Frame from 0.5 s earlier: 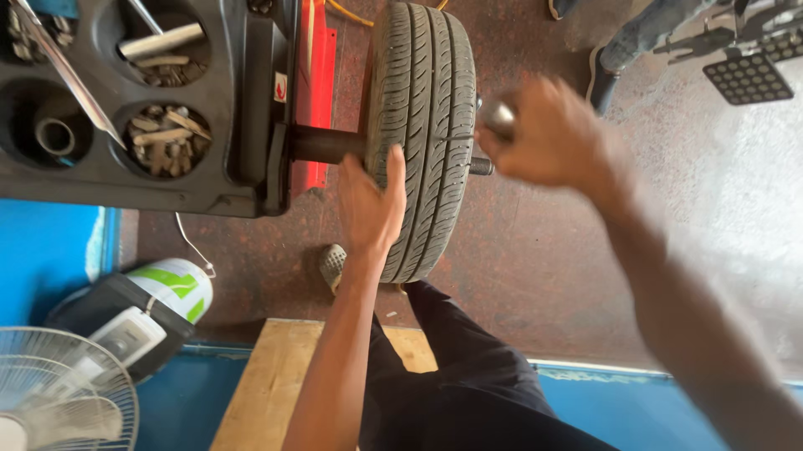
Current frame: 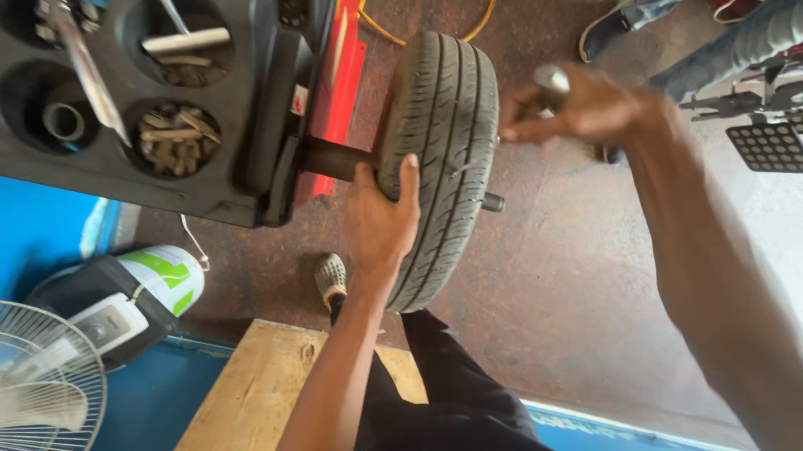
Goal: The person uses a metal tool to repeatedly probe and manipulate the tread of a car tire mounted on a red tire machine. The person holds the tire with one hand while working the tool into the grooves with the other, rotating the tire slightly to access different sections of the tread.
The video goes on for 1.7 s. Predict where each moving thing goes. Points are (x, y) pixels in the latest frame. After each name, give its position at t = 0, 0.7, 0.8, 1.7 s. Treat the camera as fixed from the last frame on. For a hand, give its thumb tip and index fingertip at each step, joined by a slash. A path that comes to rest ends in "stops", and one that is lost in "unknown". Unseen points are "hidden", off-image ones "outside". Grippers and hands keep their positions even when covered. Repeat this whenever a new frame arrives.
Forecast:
black car tire: (439, 169) (438, 165) (434, 161) (424, 158)
metal pick tool with silver handle: (546, 90) (497, 170) (462, 172) (468, 194)
left hand: (412, 158)/(382, 174) (407, 164)/(371, 159) (403, 167)/(384, 163) (398, 205)/(366, 169)
right hand: (515, 132)/(514, 132) (481, 157)/(480, 149) (468, 179)/(467, 154) (461, 172)/(472, 152)

